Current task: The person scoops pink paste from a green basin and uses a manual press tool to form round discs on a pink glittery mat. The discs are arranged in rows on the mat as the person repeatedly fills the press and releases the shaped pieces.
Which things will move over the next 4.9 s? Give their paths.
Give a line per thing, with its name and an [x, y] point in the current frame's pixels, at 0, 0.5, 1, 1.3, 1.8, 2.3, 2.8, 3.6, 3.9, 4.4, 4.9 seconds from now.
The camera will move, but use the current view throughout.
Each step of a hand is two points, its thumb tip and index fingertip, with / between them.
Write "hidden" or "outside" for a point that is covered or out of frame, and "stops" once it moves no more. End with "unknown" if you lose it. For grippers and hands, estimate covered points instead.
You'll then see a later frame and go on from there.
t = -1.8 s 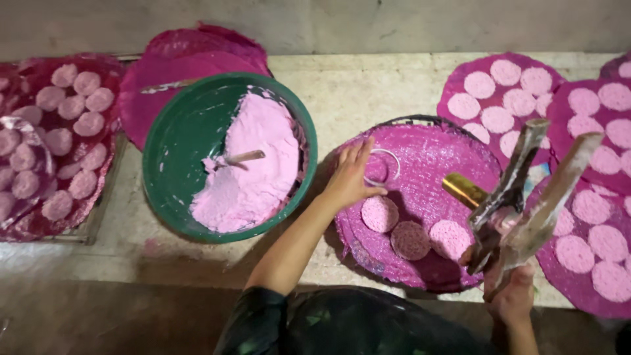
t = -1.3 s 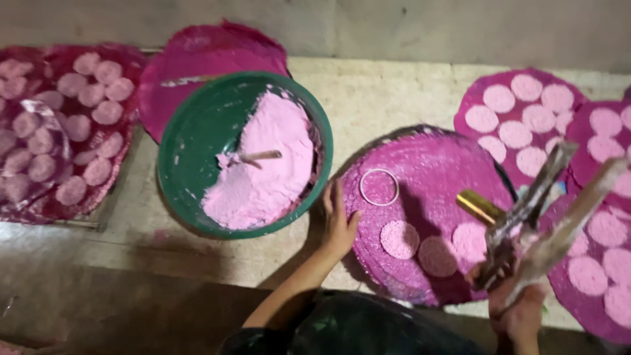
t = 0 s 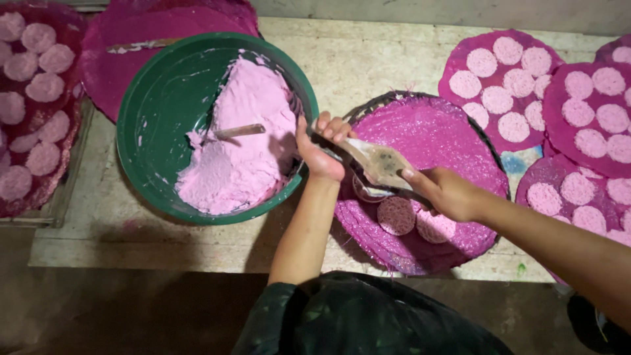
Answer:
wooden dough press with brass barrel: [380, 166] [384, 159] [389, 161] [383, 157] [450, 155] [516, 191] [527, 201] [521, 193] [406, 207] [149, 354] [59, 221]
white ring mold: [373, 185] [373, 185] [373, 185] [373, 185] [374, 181] [372, 172] [377, 135] stops
left hand: [301, 118]/[320, 132] [313, 108]/[329, 123] [317, 114]/[333, 127] [312, 112]/[329, 125] [366, 204]/[363, 144] [368, 197]/[370, 140] [354, 163]/[362, 139] [341, 186]/[348, 162] [359, 237]/[365, 201] [179, 336]/[204, 309] [32, 245]/[61, 220]
right hand: [405, 171]/[413, 192] [407, 167]/[411, 172] [416, 164]/[425, 186] [406, 164]/[413, 180] [476, 196]/[441, 200] [535, 238]/[486, 223] [539, 249]/[492, 227] [535, 243]/[486, 229] [425, 257]/[428, 227] outside/[178, 324] [121, 235]/[119, 212]

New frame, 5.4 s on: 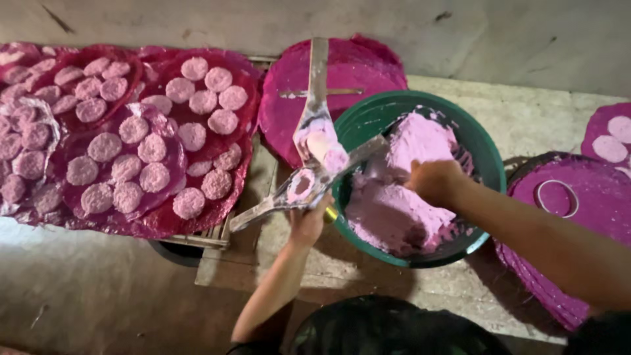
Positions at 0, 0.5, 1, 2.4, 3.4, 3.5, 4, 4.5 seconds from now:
wooden dough press with brass barrel: [313, 168] [331, 172] [332, 167] [335, 162] [363, 189] [357, 183] [324, 143] [345, 151]
wooden paste spatula: [399, 179] [400, 191] hidden hidden [478, 201] [458, 199] [377, 220] [410, 194]
left hand: [330, 199]/[325, 188] [349, 188]/[337, 170] [350, 191]/[337, 172] [352, 180]/[341, 165] [381, 202]/[377, 178] [368, 188]/[360, 175] [344, 158]/[340, 131] [353, 163]/[333, 127]
right hand: [409, 184]/[414, 170] [410, 196]/[404, 187] [407, 220]/[389, 195] [394, 197]/[387, 187] [428, 212]/[409, 196] [451, 216]/[422, 197] [403, 238]/[394, 214] [427, 212]/[421, 192]

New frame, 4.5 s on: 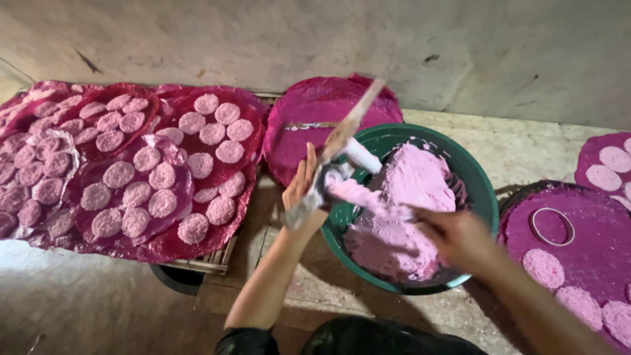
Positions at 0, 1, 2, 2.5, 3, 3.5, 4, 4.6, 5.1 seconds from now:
wooden dough press with brass barrel: [332, 170] [348, 209] [315, 174] [316, 168] [313, 184] [315, 173] [350, 171] [377, 194] [437, 290]
wooden paste spatula: [399, 211] [440, 223] [364, 210] [360, 213] [411, 152] [391, 177] [363, 162] [412, 226] [412, 226]
left hand: [340, 181]/[321, 148] [358, 218]/[360, 201] [327, 182]/[312, 157] [335, 180]/[321, 163] [309, 223]/[313, 203] [336, 210]/[334, 191] [371, 205]/[367, 189] [366, 226]/[375, 214] [427, 304]/[439, 279]
right hand: [409, 226]/[404, 207] [382, 230]/[372, 215] [379, 230]/[371, 204] [377, 228]/[376, 211] [431, 183]/[424, 158] [394, 193]/[391, 176] [375, 197]/[372, 178] [430, 212]/[450, 170] [496, 317]/[514, 306]

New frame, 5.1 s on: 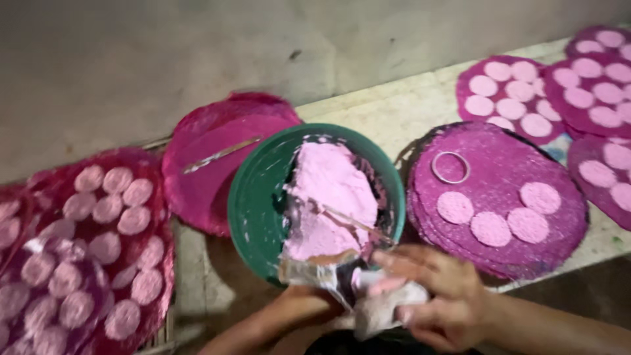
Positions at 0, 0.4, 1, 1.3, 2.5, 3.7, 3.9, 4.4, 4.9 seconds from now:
wooden dough press with brass barrel: [360, 291] [418, 259] outside outside [598, 183] [493, 206] [502, 209] [490, 204] [490, 200]
white ring mold: [450, 168] [450, 168] [467, 163] [448, 167] [482, 223] [489, 230] stops
left hand: [366, 301]/[370, 271] [416, 283]/[421, 252] [458, 162]/[441, 152] [435, 168]/[422, 162] [486, 254]/[486, 236] [409, 208]/[418, 195] [415, 210]/[422, 199] [403, 190]/[417, 185] [406, 187]/[420, 183]
right hand: [404, 305]/[408, 293] [471, 288]/[467, 217] outside outside [629, 239]/[592, 210] [530, 198]/[537, 221] [533, 200]/[570, 231] [522, 204]/[504, 205] [525, 196]/[517, 206]

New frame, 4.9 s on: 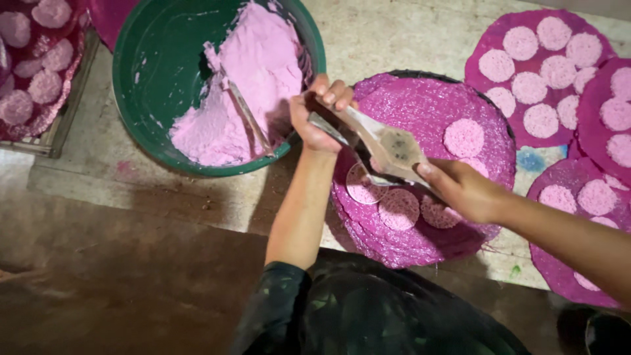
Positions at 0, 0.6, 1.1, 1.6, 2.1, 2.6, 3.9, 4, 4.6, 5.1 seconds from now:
wooden dough press with brass barrel: [386, 154] [426, 154] [580, 187] [574, 200] [460, 148] [454, 146] [486, 132] [524, 138] [617, 210] [434, 352]
white ring mold: [367, 183] [367, 183] [385, 165] [431, 164] [429, 166] [429, 166] [429, 166] [433, 163] [406, 130] [372, 132]
left hand: [300, 97]/[319, 100] [354, 145]/[356, 117] [379, 193]/[383, 128] [434, 177]/[440, 121] [379, 76]/[402, 94] [387, 84]/[398, 101] [438, 107]/[444, 100] [437, 170]/[449, 119] [422, 165]/[429, 98] [396, 306]/[416, 303]
right hand: [423, 165]/[422, 175] [479, 198]/[436, 185] [622, 250]/[558, 190] [620, 260]/[544, 215] [495, 161]/[486, 191] [489, 157]/[492, 176] [524, 165]/[502, 173] [565, 192]/[522, 176] [616, 266]/[566, 241] outside

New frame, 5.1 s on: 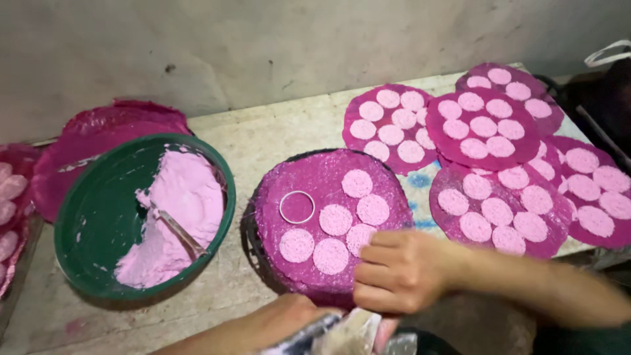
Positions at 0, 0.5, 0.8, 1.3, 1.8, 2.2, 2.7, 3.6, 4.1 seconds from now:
wooden dough press with brass barrel: [345, 338] outside outside outside [9, 257] outside [20, 272] [13, 262] [23, 264]
wooden paste spatula: [178, 232] [178, 232] [178, 232] [176, 202] [180, 247] [187, 251] [171, 222] [149, 205] [163, 231]
left hand: [328, 327]/[343, 317] outside outside [18, 270]/outside [28, 254]/[1, 242] [23, 254]/outside [41, 281]/[45, 245] [29, 268]/[18, 260] [38, 269]/[29, 244]
right hand: outside/[372, 295] outside [47, 264]/[23, 269] [139, 213]/[147, 210] [132, 278]/[127, 258] [120, 274]/[127, 259] [40, 274]/[40, 261] [12, 254]/[5, 246] [19, 273]/[12, 253]

